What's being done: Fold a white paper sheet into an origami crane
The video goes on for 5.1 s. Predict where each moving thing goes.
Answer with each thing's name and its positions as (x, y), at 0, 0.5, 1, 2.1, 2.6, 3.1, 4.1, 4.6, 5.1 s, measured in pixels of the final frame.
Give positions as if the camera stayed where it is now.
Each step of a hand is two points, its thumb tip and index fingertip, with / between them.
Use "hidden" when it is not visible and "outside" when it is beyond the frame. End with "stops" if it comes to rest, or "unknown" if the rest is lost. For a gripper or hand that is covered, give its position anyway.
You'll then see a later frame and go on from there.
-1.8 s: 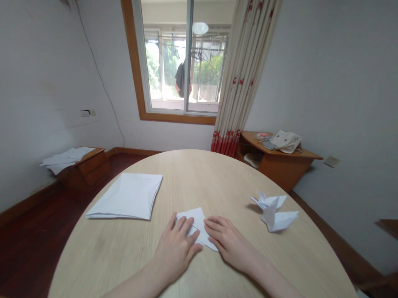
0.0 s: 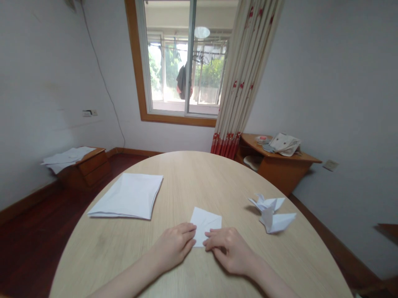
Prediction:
white origami paper: (203, 227) (203, 228) (204, 233) (204, 235) (205, 235) (203, 229) (202, 225) (198, 224) (201, 226)
left hand: (192, 240)/(198, 237) (197, 250)/(197, 241) (195, 238)/(199, 243) (192, 241)/(202, 237) (191, 244)/(203, 238) (186, 247)/(198, 245) (190, 232)/(191, 213) (193, 231)/(195, 227) (195, 227)/(193, 230)
right hand: (215, 248)/(204, 254) (208, 241)/(202, 242) (205, 235)/(205, 242) (206, 233)/(206, 235) (213, 232)/(208, 233) (210, 243)/(195, 237) (206, 238)/(198, 231) (211, 233)/(204, 231) (215, 233)/(209, 233)

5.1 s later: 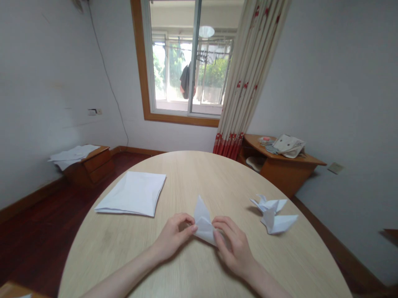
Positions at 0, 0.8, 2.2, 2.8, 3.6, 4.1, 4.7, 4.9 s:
white origami paper: (203, 224) (200, 243) (200, 247) (202, 246) (205, 239) stops
left hand: (197, 225)/(195, 228) (195, 224)/(194, 217) (197, 280)/(198, 232) (205, 278)/(201, 226) (200, 268)/(203, 215) (201, 271)/(202, 227) (202, 271)/(201, 229) (201, 271)/(201, 230)
right hand: (217, 232)/(211, 231) (209, 229)/(208, 235) (206, 285)/(199, 234) (204, 277)/(200, 235) (215, 228)/(209, 218) (219, 221)/(218, 202) (217, 228)/(209, 223) (214, 231)/(207, 230)

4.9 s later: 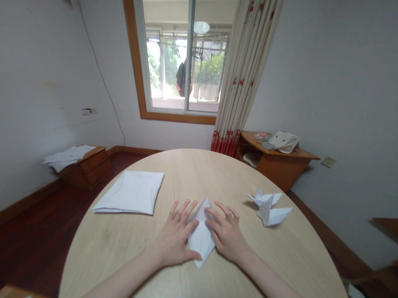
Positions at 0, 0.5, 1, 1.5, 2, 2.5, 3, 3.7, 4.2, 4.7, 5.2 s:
white origami paper: (202, 233) (202, 231) (202, 229) (202, 227) (204, 222) (205, 224) (203, 224) (201, 220) stops
left hand: (200, 264)/(199, 226) (201, 262)/(194, 225) (196, 249)/(195, 221) (192, 245)/(197, 223) (191, 237)/(196, 231) (199, 238)/(196, 232) (194, 235)/(193, 228) (195, 236)/(192, 226) (195, 236)/(193, 226) (193, 230)/(202, 227) (188, 224)/(198, 224)
right hand: (212, 226)/(205, 225) (215, 229)/(211, 231) (219, 232)/(212, 231) (217, 230)/(213, 232) (212, 230)/(213, 234) (210, 232)/(211, 237) (208, 232)/(209, 236) (209, 226)/(205, 226) (206, 221)/(203, 221) (207, 220)/(206, 222) (207, 229)/(204, 229)

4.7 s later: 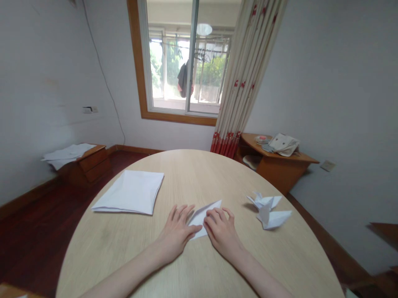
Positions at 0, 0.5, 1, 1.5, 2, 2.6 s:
left hand: (193, 231)/(202, 228) (187, 226)/(198, 226) (190, 228)/(195, 230) (188, 229)/(190, 233) (188, 224)/(193, 226) (189, 225)/(198, 213)
right hand: (207, 222)/(205, 224) (206, 230)/(204, 231) (205, 233)/(199, 230) (208, 227)/(206, 230) (213, 225)/(208, 229) (216, 231)/(199, 212)

